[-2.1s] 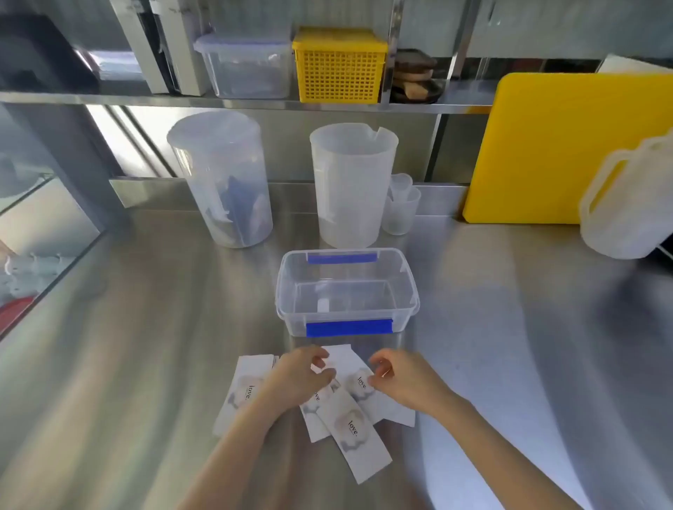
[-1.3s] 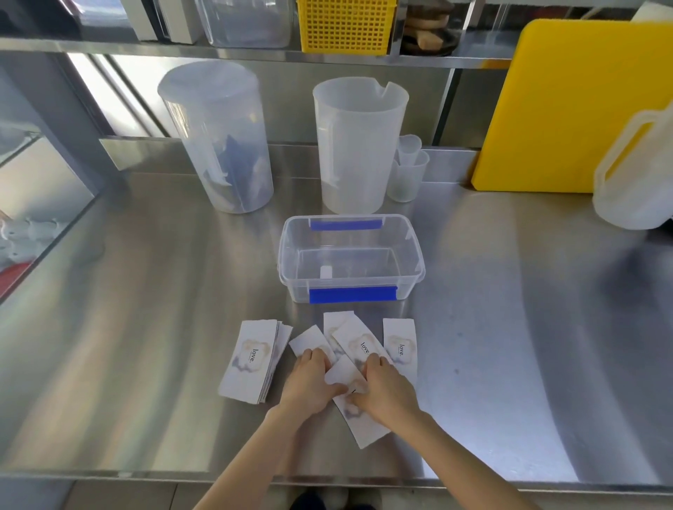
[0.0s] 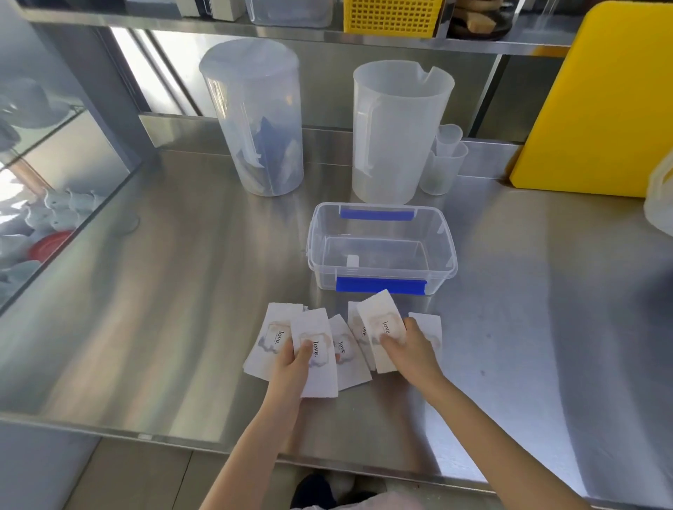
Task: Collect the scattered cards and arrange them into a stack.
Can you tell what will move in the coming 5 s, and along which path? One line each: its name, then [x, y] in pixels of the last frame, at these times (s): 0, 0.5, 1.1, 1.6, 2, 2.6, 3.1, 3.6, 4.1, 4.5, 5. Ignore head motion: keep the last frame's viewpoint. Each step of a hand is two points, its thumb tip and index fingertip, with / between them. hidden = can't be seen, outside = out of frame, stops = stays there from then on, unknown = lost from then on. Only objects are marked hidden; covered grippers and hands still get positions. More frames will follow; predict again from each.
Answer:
white 'love' card: [316, 352] [282, 356] hidden hidden hidden hidden hidden hidden hidden hidden hidden
white 'love' card: [384, 329] [304, 346] [289, 343] hidden hidden hidden hidden hidden hidden hidden hidden
white 'love' card: [346, 352] [334, 352] [348, 329] [327, 328] [328, 306] [335, 307] hidden hidden hidden hidden hidden
white 'love' card: [359, 329] [359, 329] [359, 329] [359, 329] [363, 327] [383, 326] [358, 322] [354, 327] [354, 333] hidden hidden
white 'love' card: [429, 336] [429, 336] [429, 336] [429, 336] [429, 336] [429, 336] [429, 336] [423, 343] [403, 332] [363, 332] [379, 323]
left hand: [308, 339]/[312, 327] [299, 338]/[301, 322] [283, 339]/[290, 320] [319, 320]/[323, 306] [318, 304]/[322, 295] [324, 310]/[329, 298] [347, 317]/[347, 307] [345, 324]/[347, 312] [344, 330]/[346, 319] [357, 327]/[358, 318] [347, 313]/[350, 302]
right hand: [378, 332]/[385, 329] [336, 326]/[331, 340] [345, 331]/[358, 320] [330, 321]/[329, 324] [349, 329]/[381, 312] [374, 330]/[383, 326] [354, 322]/[355, 322] [410, 346]/[444, 339] [395, 335]/[415, 330] [357, 333]/[376, 324] [390, 338]/[389, 320]

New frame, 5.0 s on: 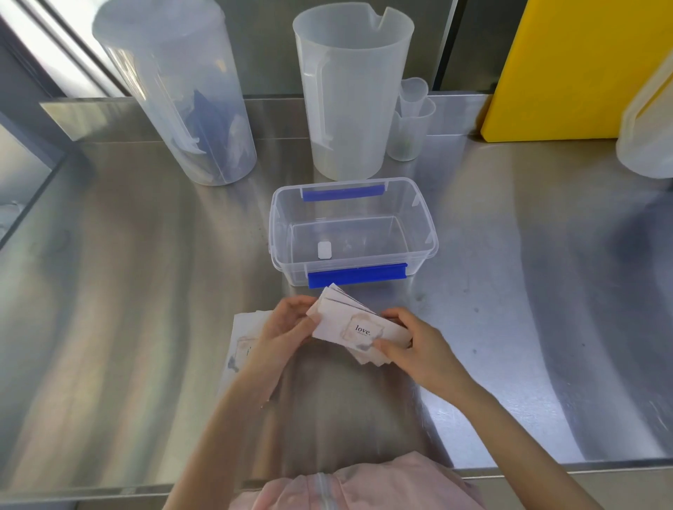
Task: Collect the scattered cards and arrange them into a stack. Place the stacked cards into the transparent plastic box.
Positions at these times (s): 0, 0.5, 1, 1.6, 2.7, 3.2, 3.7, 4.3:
white 'love' card: [361, 329] [366, 352] [365, 350] [364, 347] [243, 334] [244, 353] hidden hidden
stack of white 'love' cards: [243, 350] [243, 350] [243, 350] [243, 350] [243, 350] [239, 374] [230, 362] [265, 352]
left hand: [324, 317]/[326, 305] [340, 352]/[329, 339] [348, 350]/[330, 330] [341, 341]/[329, 331] [237, 304]/[236, 305] [239, 327]/[229, 321] [245, 332]/[257, 349] [279, 326]/[287, 318]
right hand: [375, 337]/[371, 317] [386, 352]/[387, 314] [390, 353]/[385, 325] [385, 346]/[384, 319] [247, 344]/[268, 336] [243, 358]/[275, 347] [246, 363]/[256, 342] [276, 354]/[289, 321]

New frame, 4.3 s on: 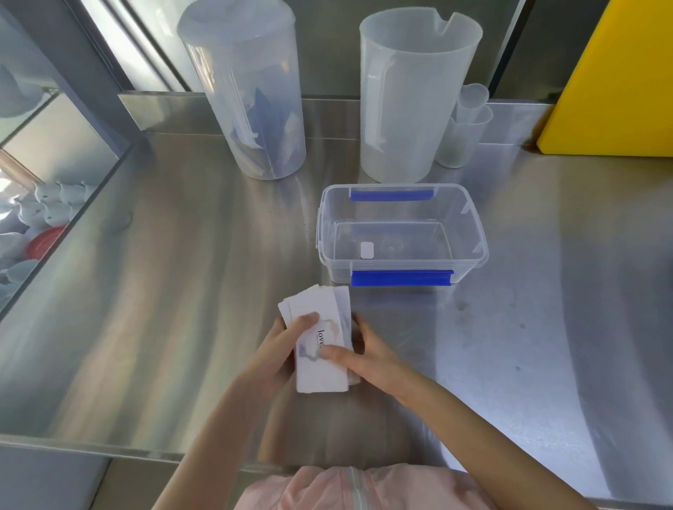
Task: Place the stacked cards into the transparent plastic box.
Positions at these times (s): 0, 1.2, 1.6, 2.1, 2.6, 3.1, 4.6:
stack of white 'love' cards: [320, 340] [396, 341] [398, 336] [394, 337] [396, 325] [391, 313] [341, 216]
left hand: [322, 319]/[330, 312] [383, 373]/[355, 305] [385, 370]/[368, 304] [379, 367]/[357, 308] [382, 353]/[366, 309] [374, 314]/[362, 282] [322, 218]/[320, 207]
right hand: [319, 346]/[332, 315] [404, 347]/[428, 303] [394, 368]/[428, 302] [395, 365]/[407, 312] [396, 366]/[409, 321] [390, 313]/[394, 259] [333, 230]/[331, 235]

